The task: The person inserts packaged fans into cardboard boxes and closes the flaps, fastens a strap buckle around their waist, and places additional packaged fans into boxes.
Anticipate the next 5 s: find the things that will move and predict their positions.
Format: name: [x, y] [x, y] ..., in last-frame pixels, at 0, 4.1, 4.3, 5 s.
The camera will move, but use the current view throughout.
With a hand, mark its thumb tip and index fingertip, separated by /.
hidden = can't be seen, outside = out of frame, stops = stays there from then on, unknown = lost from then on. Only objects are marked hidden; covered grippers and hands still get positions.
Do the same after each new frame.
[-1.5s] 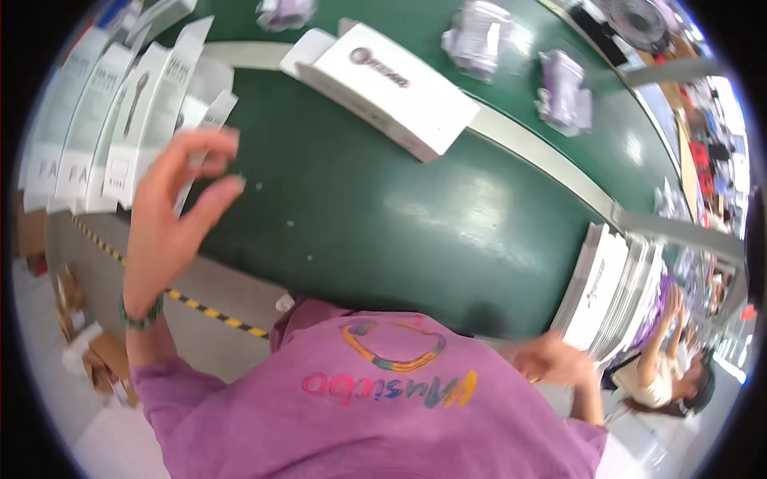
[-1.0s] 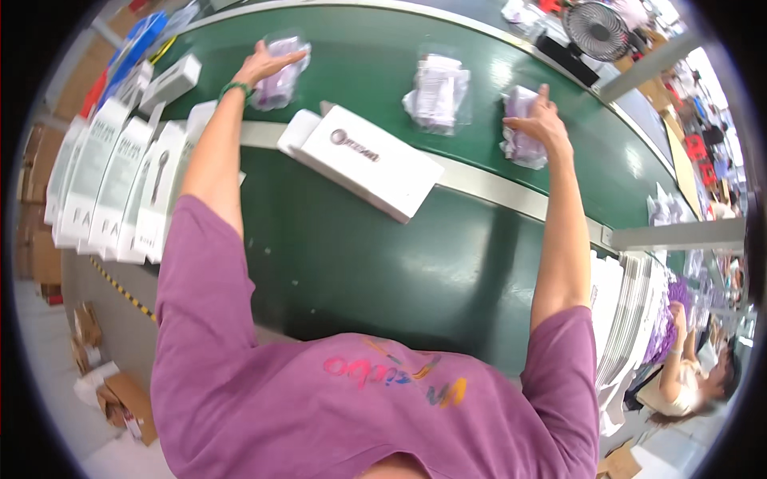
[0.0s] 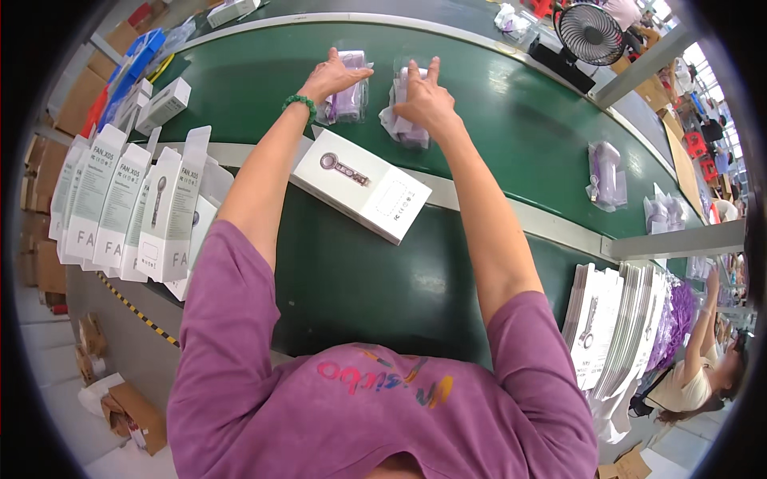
white cardboard fan box: [360, 186] [360, 186] [360, 186] [339, 208]
purple fan in clear packaging: [348, 87] [363, 89] [363, 89] [388, 95]
purple fan in clear packaging: [410, 108] [470, 109] stops

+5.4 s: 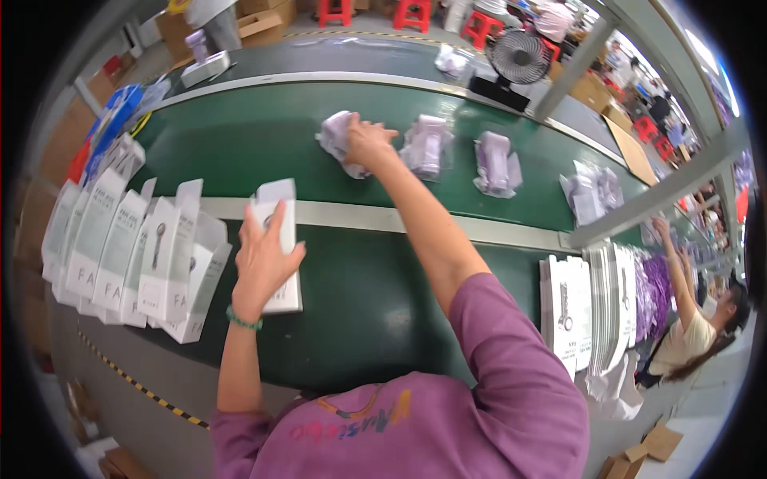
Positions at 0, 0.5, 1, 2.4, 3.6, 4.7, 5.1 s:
white cardboard fan box: [277, 254] [266, 211] [305, 264] [300, 283] [294, 276] [218, 140] [218, 140]
white cardboard fan box: [167, 257] [167, 257] [167, 257] [167, 257] [167, 257] [266, 214] [284, 204]
purple fan in clear packaging: [345, 144] [340, 171] [358, 223] hidden hidden hidden hidden
purple fan in clear packaging: [427, 146] [427, 146] [427, 146] [427, 146] [427, 146] [368, 149] [360, 147]
left hand: [297, 246]/[277, 200] [285, 218]/[302, 172] [326, 281]/[308, 210] [364, 301]/[254, 259] [360, 294]/[296, 268] [271, 254]/[254, 198] [298, 218]/[296, 180]
right hand: [345, 165]/[358, 114] [357, 184]/[349, 154] [371, 241]/[368, 193] [322, 314]/[299, 259] [324, 309]/[302, 268] [361, 162]/[381, 119] [359, 168]/[371, 128]

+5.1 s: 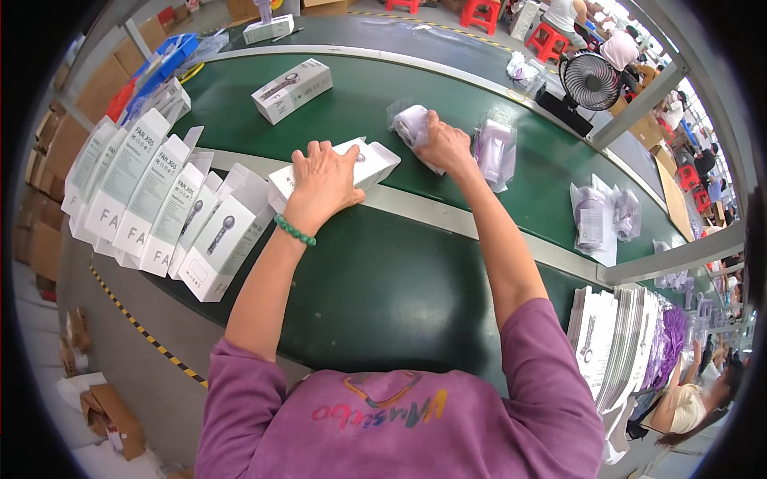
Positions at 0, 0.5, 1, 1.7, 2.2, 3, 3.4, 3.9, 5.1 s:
white cardboard fan box: [333, 175] [357, 220] [354, 196] [368, 219] [361, 224] [365, 225] [358, 217] [336, 75] [336, 75]
white cardboard fan box: [224, 239] [224, 239] [224, 239] [224, 239] [224, 239] [224, 239] [224, 239] [229, 231] [345, 156]
purple fan in clear packaging: [417, 132] [416, 200] [376, 172] [366, 212] hidden hidden hidden hidden hidden
purple fan in clear packaging: [494, 152] [494, 152] [494, 152] [494, 152] [494, 152] [494, 152] [494, 152] [494, 152] [437, 144]
left hand: [347, 192]/[351, 153] [369, 245]/[362, 169] [368, 233]/[308, 170] [395, 271]/[340, 199] [405, 260]/[308, 202] [401, 257]/[354, 206] [384, 256]/[338, 211] [244, 250]/[212, 222] [368, 175]/[365, 150]
right hand: [414, 152]/[431, 114] [417, 214]/[403, 171] [440, 172]/[477, 119] [383, 209]/[384, 156] [364, 258]/[360, 195] [373, 258]/[359, 211] [367, 245]/[348, 203] [380, 129]/[398, 76] [426, 160]/[438, 126]

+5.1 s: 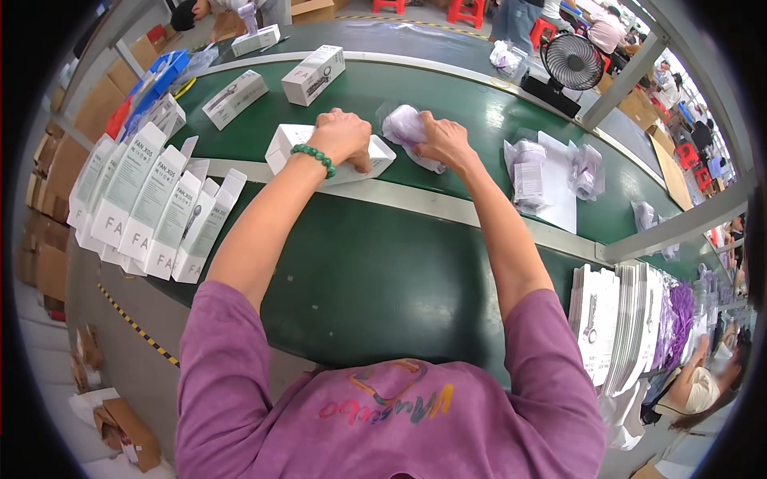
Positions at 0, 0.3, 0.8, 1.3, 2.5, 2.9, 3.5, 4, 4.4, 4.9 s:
white cardboard fan box: [330, 153] [315, 164] [339, 202] [340, 211] [353, 292] [346, 290] [338, 227] [387, 245] [376, 240] [383, 240]
purple fan in clear packaging: [410, 132] [410, 145] [422, 177] [402, 187] [430, 280] [417, 262] [343, 231] [365, 253] hidden hidden
left hand: [354, 170]/[350, 147] [345, 179]/[344, 155] [361, 219]/[354, 149] [367, 231]/[362, 159] [365, 309]/[365, 243] [365, 310]/[359, 237] [381, 263]/[254, 227] [413, 280]/[375, 230] [420, 271]/[314, 235] [415, 274]/[335, 243]
right hand: [412, 153]/[422, 119] [417, 164]/[416, 128] [420, 181]/[420, 137] [412, 203]/[398, 163] [439, 305]/[404, 268] [438, 291]/[429, 242] [431, 226]/[447, 159] [398, 239]/[377, 193] [370, 274]/[363, 216] [385, 279]/[362, 232]

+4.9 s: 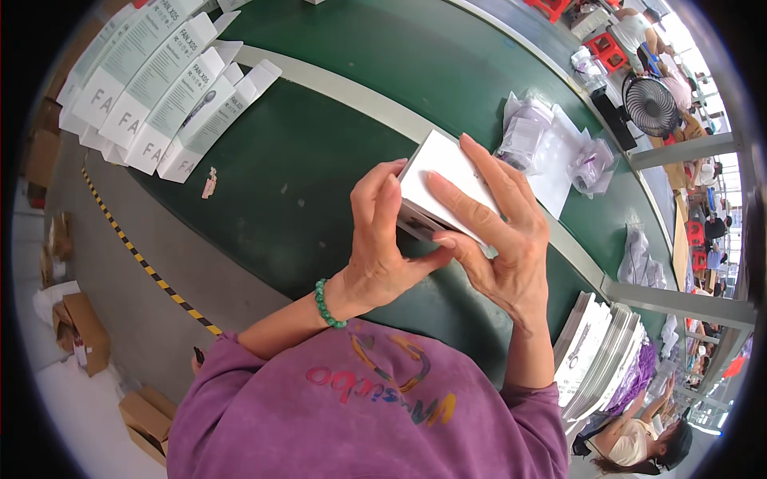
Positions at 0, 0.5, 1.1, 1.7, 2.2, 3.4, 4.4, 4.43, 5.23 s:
white cardboard fan box: [447, 194] [434, 165] hidden hidden hidden hidden hidden hidden hidden
black strap with buckle: hidden hidden [157, 388] [199, 333] [244, 326] [330, 334] [298, 347] [301, 350] [294, 329]
left hand: [448, 239]/[393, 179] [443, 224]/[423, 148] [175, 311]/[154, 257] [195, 321]/[186, 326] [219, 274]/[232, 282] [339, 331]/[327, 344] [306, 322]/[303, 332] stops
right hand: [428, 239]/[428, 177] [430, 192]/[428, 147] [461, 91]/[469, 65] [421, 305]/[418, 283] [441, 437]/[449, 455] [461, 397]/[427, 400] [388, 374]/[390, 374] [388, 372]/[388, 369] [357, 364]/[361, 346]

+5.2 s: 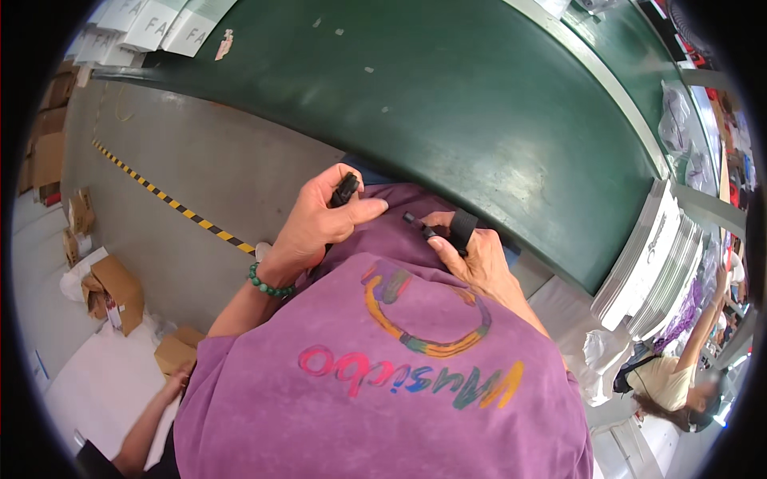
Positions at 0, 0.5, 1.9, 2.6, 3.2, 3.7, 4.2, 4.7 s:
black strap with buckle: [345, 192] [412, 222] [271, 232] [402, 224] [397, 224] [404, 238] [417, 256] [421, 251]
left hand: [366, 189]/[358, 194] [383, 232]/[401, 195] [262, 208]/[262, 213] [377, 234]/[384, 238] [372, 214]/[385, 236] [379, 210]/[395, 238] [403, 234]/[412, 242] [423, 252]/[416, 220]
right hand: [428, 240]/[431, 218] [426, 235]/[425, 214] [459, 225]/[462, 207] [435, 233]/[436, 213] [433, 236]/[427, 214] [446, 243]/[430, 228] [450, 257]/[439, 241] [450, 253]/[447, 240]

